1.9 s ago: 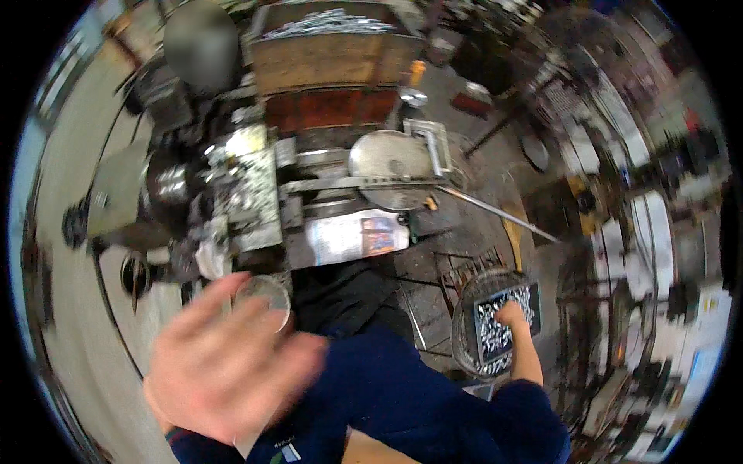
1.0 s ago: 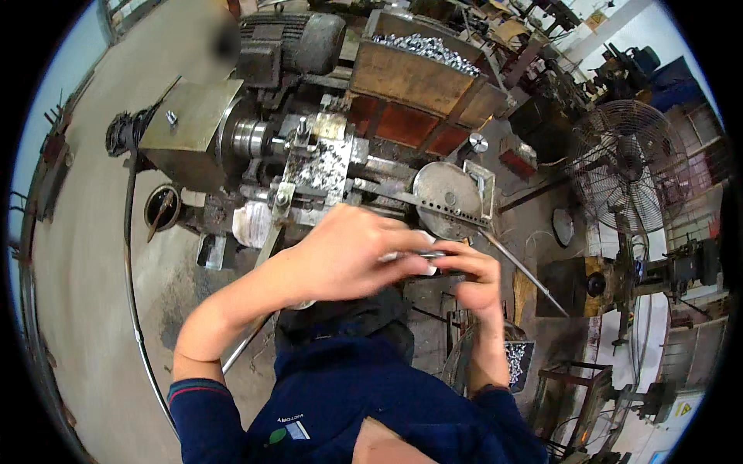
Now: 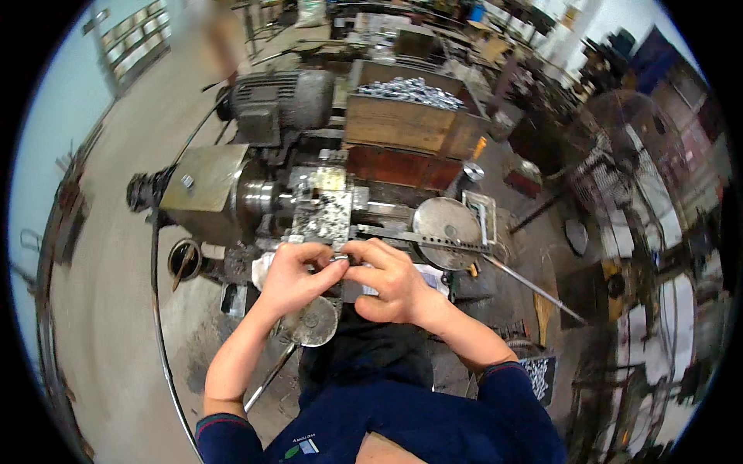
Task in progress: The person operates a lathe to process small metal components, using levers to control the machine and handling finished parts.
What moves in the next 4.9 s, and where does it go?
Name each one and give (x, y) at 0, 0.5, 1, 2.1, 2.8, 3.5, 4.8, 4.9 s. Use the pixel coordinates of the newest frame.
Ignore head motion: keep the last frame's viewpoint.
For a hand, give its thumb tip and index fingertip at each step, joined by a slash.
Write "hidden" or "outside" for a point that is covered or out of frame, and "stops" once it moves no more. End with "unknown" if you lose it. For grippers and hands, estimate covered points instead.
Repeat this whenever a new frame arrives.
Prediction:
long bent clamp lever: (156, 302) (156, 302) (158, 332) (127, 308) (135, 313) stops
small metal fitting: (340, 256) (284, 202) hidden hidden (286, 200) stops
left hand: (344, 264)/(331, 269) (185, 280)/(185, 268) (176, 339)/(171, 340) (124, 322)/(125, 319) (226, 310)/(222, 304) (212, 329)/(209, 321) (217, 311)/(210, 300) (222, 304)/(214, 293)
right hand: (363, 299)/(354, 276) (298, 217)/(295, 208) (294, 212)/(295, 204) (279, 188)/(283, 187) (510, 263)/(511, 253) (532, 306)/(538, 298) (531, 307)/(538, 303) (534, 290)/(541, 284)

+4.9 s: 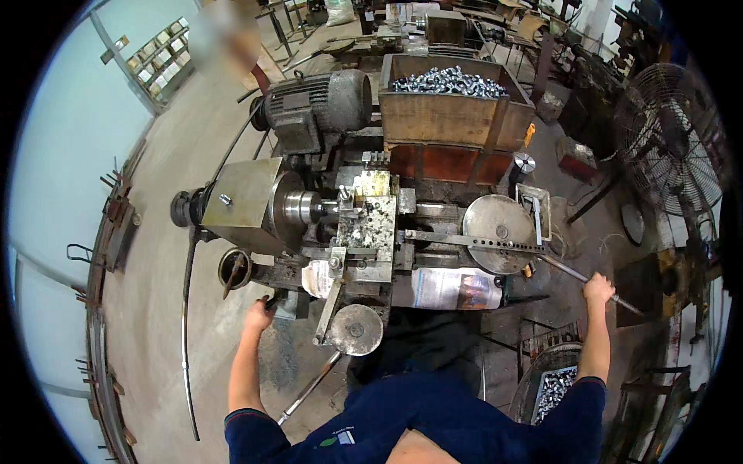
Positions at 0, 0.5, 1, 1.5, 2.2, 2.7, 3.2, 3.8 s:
long bent clamp lever: (185, 322) (185, 322) (185, 322) (185, 322) (211, 334) (207, 323) (199, 326) (203, 321)
short black switch handle: (272, 303) (280, 304) (288, 306) (273, 304) stops
small metal fitting: (330, 209) (330, 209) (330, 209) (330, 209) (324, 204) (380, 139) hidden hidden
left hand: (273, 309)/(265, 299) (287, 308)/(276, 310) (289, 304)/(282, 311) (274, 309)/(267, 304) (219, 342)/(214, 351) (220, 326)/(220, 324) (208, 328)/(209, 325) (213, 324)/(216, 321)
right hand: (587, 289)/(594, 282) (569, 281)/(577, 259) (539, 274)/(542, 260) (442, 239)/(436, 217) (332, 227)/(332, 219) (390, 154)/(393, 143) (544, 236)/(545, 214) (564, 377)/(573, 377)

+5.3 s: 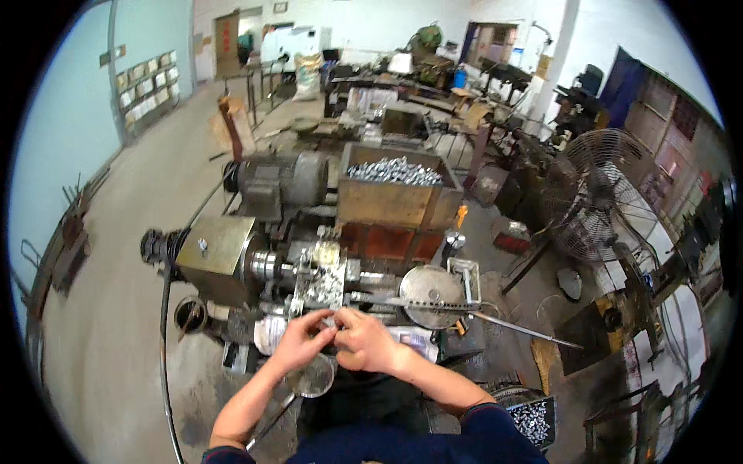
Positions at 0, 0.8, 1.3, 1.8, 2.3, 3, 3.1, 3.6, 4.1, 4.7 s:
long bent clamp lever: (163, 360) (163, 360) (163, 360) (163, 360) (163, 366) (137, 360) stops
straight steel feed lever: (529, 332) (529, 332) (529, 332) (529, 332) (529, 332) (529, 332) (529, 332) (531, 336) (475, 380) (488, 372)
small metal fitting: (331, 324) (323, 313) (298, 310) (287, 265) stops
left hand: (334, 330)/(334, 314) (311, 309)/(324, 303) (285, 317)/(294, 309) (161, 369)/(157, 360) (172, 381)/(165, 378) (194, 357)/(190, 352) (230, 364)/(223, 356) (220, 369)/(216, 361) (214, 407)/(211, 403) (218, 368)/(213, 357)
right hand: (344, 354)/(344, 342) (346, 344)/(325, 324) (316, 313)/(310, 310) (294, 282)/(296, 273) (282, 269)/(290, 265) (336, 277)/(331, 263) (386, 287)/(379, 273) (526, 344)/(532, 332) (482, 410)/(488, 407) (497, 393)/(504, 392)

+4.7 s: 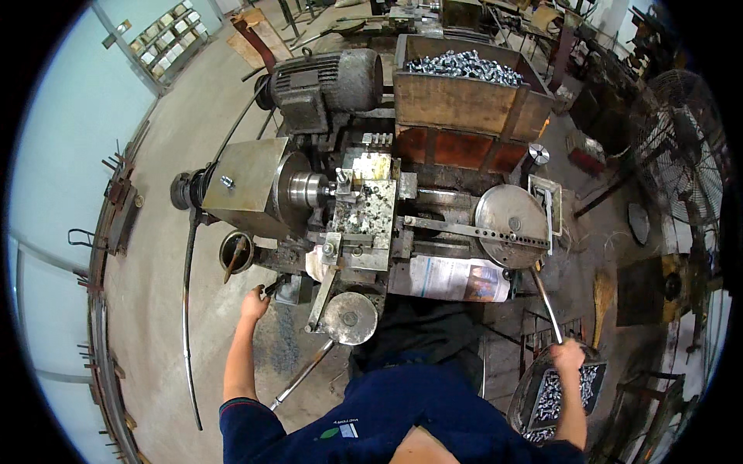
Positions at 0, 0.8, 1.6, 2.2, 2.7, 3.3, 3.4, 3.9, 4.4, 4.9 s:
long bent clamp lever: (186, 307) (186, 307) (208, 304) (211, 291) (194, 263) (197, 254) (198, 252) (203, 287) (211, 298) (211, 302)
straight steel feed lever: (553, 322) (601, 286) stops
small metal fitting: hidden hidden hidden hidden hidden hidden hidden (586, 358) (329, 190) (332, 187)
left hand: (269, 297)/(263, 286) (287, 293)/(280, 290) (214, 325)/(209, 335) (219, 305)/(220, 302) (206, 294)/(209, 289) (206, 285)/(211, 283) (207, 285)/(211, 283) (211, 292)/(215, 291) (221, 312)/(213, 310) (223, 317)/(219, 313)
right hand: (555, 348)/(562, 349) (578, 269)/(582, 253) (331, 211)/(331, 204) (475, 110)/(478, 89) (600, 300)/(601, 298) (566, 383)/(573, 379) (567, 380)/(575, 377) (583, 368)/(587, 358) (359, 216)/(343, 199) (351, 214)/(341, 195)

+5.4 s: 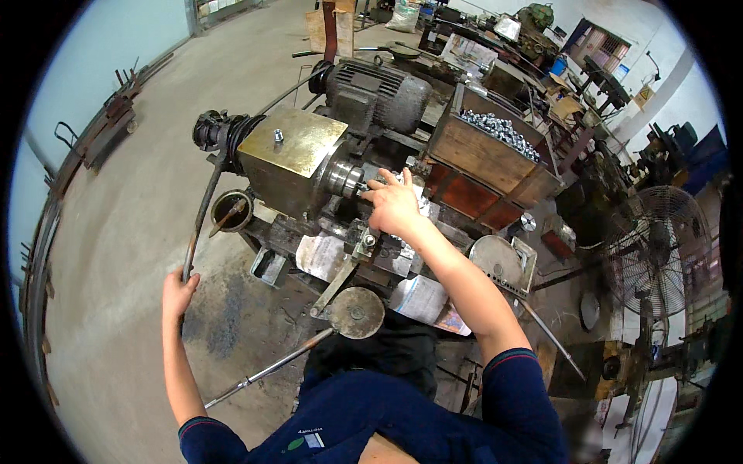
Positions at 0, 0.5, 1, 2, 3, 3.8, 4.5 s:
long bent clamp lever: (189, 258) (188, 258) (186, 263) (169, 241) stops
straight steel feed lever: (554, 340) (554, 340) (554, 340) (554, 340) (492, 363) (521, 359) (489, 367)
left hand: (196, 275)/(191, 274) (195, 276)/(191, 275) (188, 284)/(180, 274) (256, 270)/(254, 264) (229, 293)/(228, 286) (252, 271)/(249, 259) (256, 270)/(253, 261)
right hand: (378, 220)/(367, 199) (377, 221)/(364, 197) (371, 211)/(375, 201) (515, 286)/(516, 266) (486, 397)/(490, 396) (521, 375)/(526, 373) (477, 393)/(479, 400)

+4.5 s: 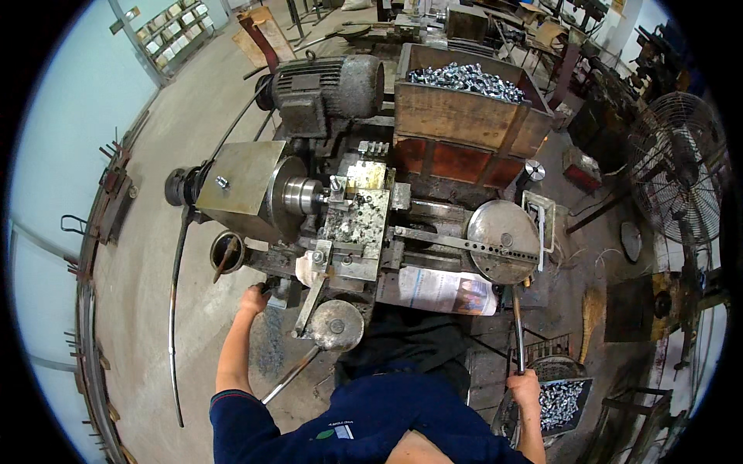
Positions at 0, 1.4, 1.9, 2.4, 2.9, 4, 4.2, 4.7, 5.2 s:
long bent clamp lever: (173, 302) (171, 313) (194, 315) (195, 301) (192, 268) (188, 267) (193, 266) (181, 332) (181, 332)
straight steel feed lever: (520, 346) (587, 311) stops
small metal fitting: (325, 197) (317, 195) (318, 192) (387, 125) hidden hidden hidden hidden hidden
small metal fitting: hidden hidden hidden hidden hidden hidden hidden (427, 290) (352, 286)
left hand: (269, 295)/(265, 287) (166, 311)/(174, 318) (194, 327)/(203, 340) (208, 312)/(206, 312) (194, 302)/(197, 301) (210, 302)/(202, 296) (208, 307)/(196, 298) (337, 275)/(346, 265) (354, 290)/(352, 304)
right hand: (513, 375)/(517, 381) (332, 218)/(331, 206) (332, 217)/(334, 209) (393, 151)/(397, 139) (587, 297)/(594, 275) (546, 392)/(556, 388) (553, 392)/(560, 389) (449, 339)/(440, 303) (381, 331)/(356, 305)

